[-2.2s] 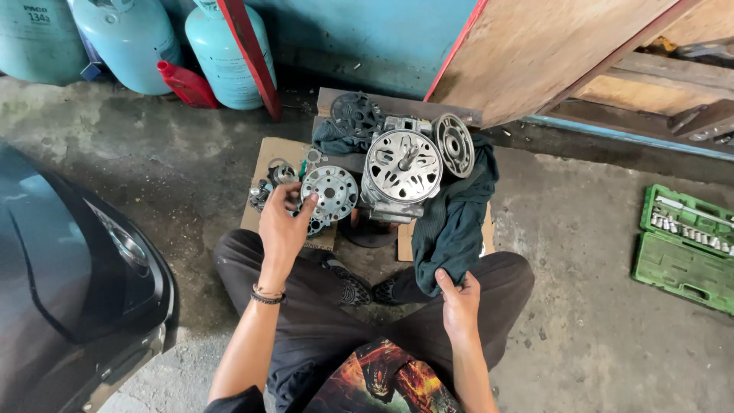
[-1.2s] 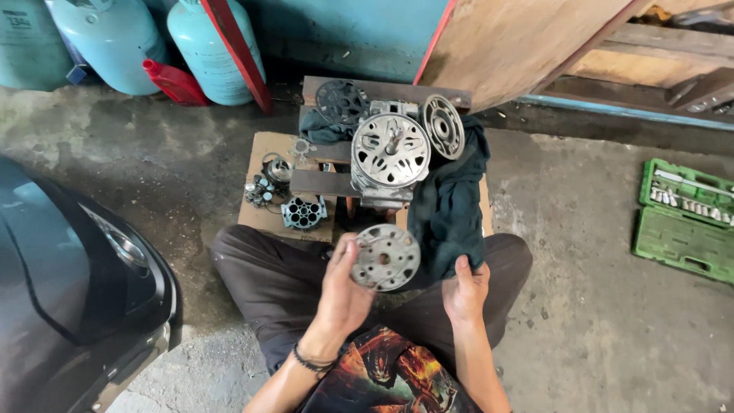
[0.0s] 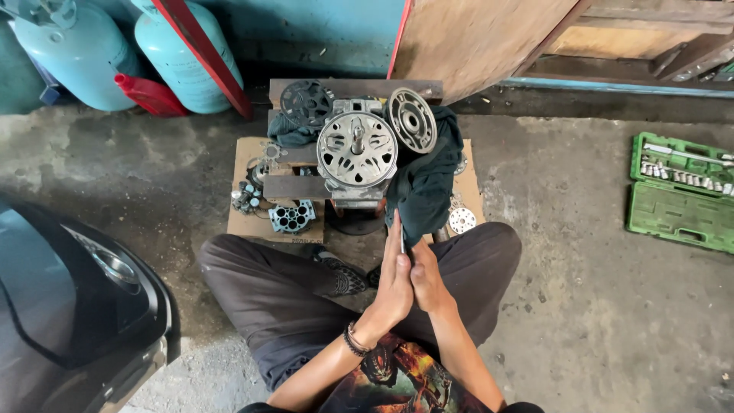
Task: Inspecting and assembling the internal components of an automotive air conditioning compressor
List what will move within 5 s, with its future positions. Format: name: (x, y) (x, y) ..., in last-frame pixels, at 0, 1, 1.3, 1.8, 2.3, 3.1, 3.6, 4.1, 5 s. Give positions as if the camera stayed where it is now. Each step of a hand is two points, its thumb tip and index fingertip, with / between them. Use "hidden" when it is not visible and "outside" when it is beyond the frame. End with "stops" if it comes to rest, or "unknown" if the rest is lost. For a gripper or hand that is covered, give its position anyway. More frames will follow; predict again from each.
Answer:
round perforated metal valve plate: (401, 239) (385, 239) (373, 245) (370, 243) (383, 244) (377, 242) (370, 247) (363, 252) (362, 254)
dark green cloth rag: (427, 186) (426, 188) (421, 189) (417, 206) (419, 196) (423, 192) (415, 197) stops
left hand: (414, 250)/(404, 216) (369, 228)/(385, 199) (350, 237)/(367, 204) (344, 239)/(362, 207) (367, 235)/(364, 201) (354, 230)/(378, 198) (359, 223)/(384, 201) (324, 247)/(356, 215) (373, 249)/(365, 222)
right hand: (410, 265)/(397, 221) (390, 265)/(387, 238) (385, 262)/(375, 242) (402, 312)/(386, 276) (382, 283)/(378, 262) (380, 260)/(381, 244) (385, 302)/(368, 253) (369, 268)/(385, 267) (382, 273)/(362, 244)

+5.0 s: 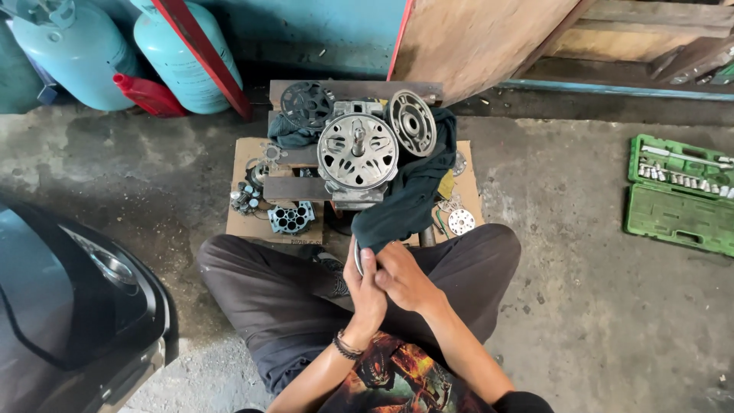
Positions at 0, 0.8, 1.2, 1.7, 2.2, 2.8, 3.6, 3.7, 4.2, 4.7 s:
round perforated metal valve plate: (358, 255) (363, 249) (354, 248) (374, 238) (396, 261) (380, 283) (385, 263) (389, 245) (377, 234) (376, 266)
dark green cloth rag: (411, 193) (418, 189) (417, 189) (423, 188) (418, 191) (417, 197) (419, 192) (421, 184) stops
left hand: (369, 250)/(361, 223) (349, 263)/(352, 260) (340, 239)/(353, 244) (318, 261)/(355, 217) (369, 215)/(394, 230) (394, 221)/(397, 229) (353, 212)/(397, 221) (342, 230)/(377, 237) (356, 251)/(362, 239) (341, 290)/(359, 281)
right hand: (378, 274)/(358, 245) (391, 242)/(393, 229) (383, 243)/(384, 227) (392, 239)/(398, 228) (410, 249)/(414, 239) (397, 267)/(395, 259) (401, 242)/(405, 241) (411, 229)/(416, 223) (426, 212)/(427, 211) (430, 212)/(463, 232)

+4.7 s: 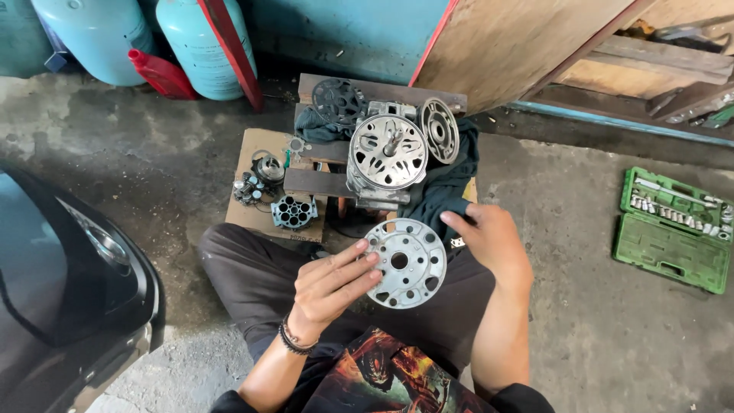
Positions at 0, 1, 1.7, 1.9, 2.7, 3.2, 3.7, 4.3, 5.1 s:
round perforated metal valve plate: (401, 263) (408, 242) (398, 222) (405, 225) (402, 216) (403, 217) (399, 230) (404, 220) (398, 220)
left hand: (366, 283)/(383, 276) (391, 272)/(401, 267) (368, 225)/(372, 217) (369, 230)/(378, 229) (359, 224)/(373, 226) (360, 224)/(374, 225) (362, 233)/(371, 221) (378, 245)/(381, 218) (360, 225)/(370, 228)
right hand: (444, 215)/(474, 237) (422, 246)/(415, 249) (433, 228)/(427, 226) (439, 221)/(435, 218) (441, 227)/(440, 209) (440, 229)/(442, 211) (429, 252)/(423, 232) (430, 247)/(429, 228) (433, 237)/(427, 230)

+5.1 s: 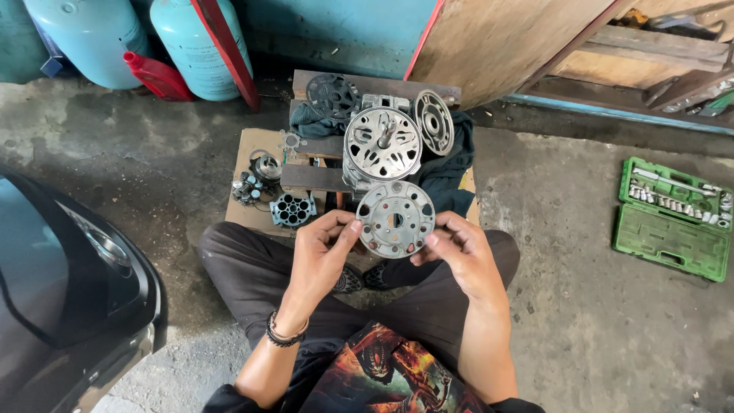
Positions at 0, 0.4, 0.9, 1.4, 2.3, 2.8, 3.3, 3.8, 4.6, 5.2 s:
round perforated metal valve plate: (395, 219) (393, 223) (392, 226) (395, 228) (386, 180) (385, 133) (386, 133) (393, 130) (397, 110) (392, 150)
left hand: (356, 224)/(366, 227) (354, 224)/(363, 228) (351, 226)/(360, 232) (355, 228)/(360, 233) (348, 175)/(349, 182) (344, 126)/(356, 134) (346, 120)/(352, 135) (352, 123)/(360, 135) (376, 160)/(376, 160) (351, 148)/(362, 137)
right hand: (430, 235)/(424, 229) (428, 229)/(423, 231) (428, 230)/(425, 227) (430, 229)/(430, 232) (422, 184)/(425, 189) (423, 139)/(428, 145) (420, 134)/(423, 139) (431, 133)/(433, 137) (408, 142)/(411, 124) (413, 157)/(416, 112)

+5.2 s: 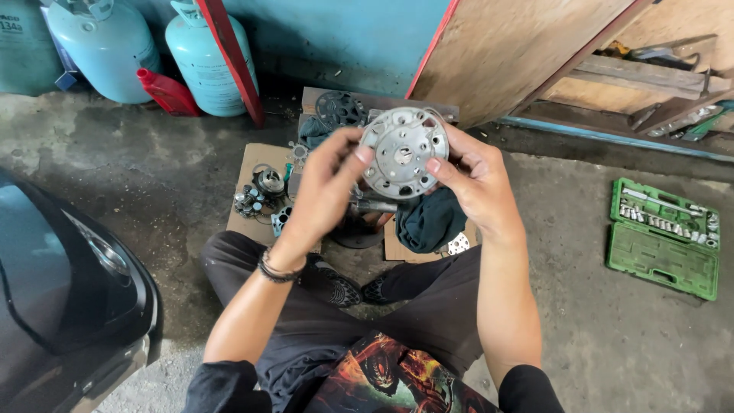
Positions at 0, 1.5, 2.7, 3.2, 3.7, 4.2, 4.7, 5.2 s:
round perforated metal valve plate: (404, 153) (394, 137) (399, 136) (398, 134) (390, 152) stops
left hand: (367, 148)/(376, 140) (358, 127)/(364, 129) (355, 130)/(362, 138) (357, 129)/(366, 141) (352, 150)/(358, 157) (354, 149)/(359, 157) stops
right hand: (424, 160)/(426, 119) (438, 149)/(432, 139) (436, 141)/(440, 117) (433, 135)/(439, 116) (419, 151)/(423, 135) stops

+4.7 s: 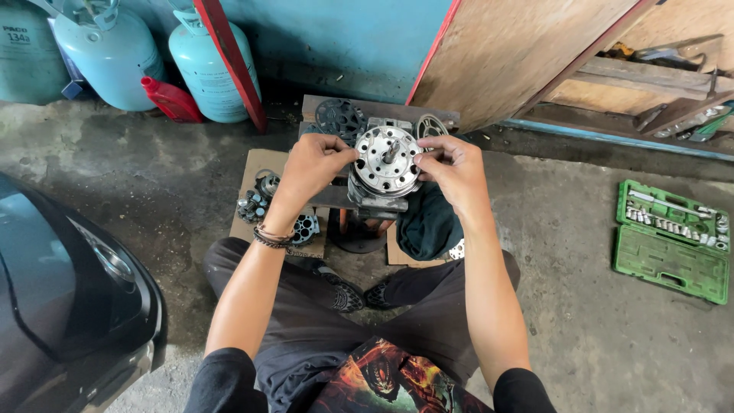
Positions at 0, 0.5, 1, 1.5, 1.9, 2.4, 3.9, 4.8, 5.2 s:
left hand: (350, 151)/(353, 160) (354, 153)/(353, 162) (356, 151)/(353, 163) (357, 153)/(355, 160) (357, 154)/(354, 161) (358, 154)/(352, 162) (356, 153)/(349, 160) (356, 153)/(348, 159) (357, 161)/(350, 141)

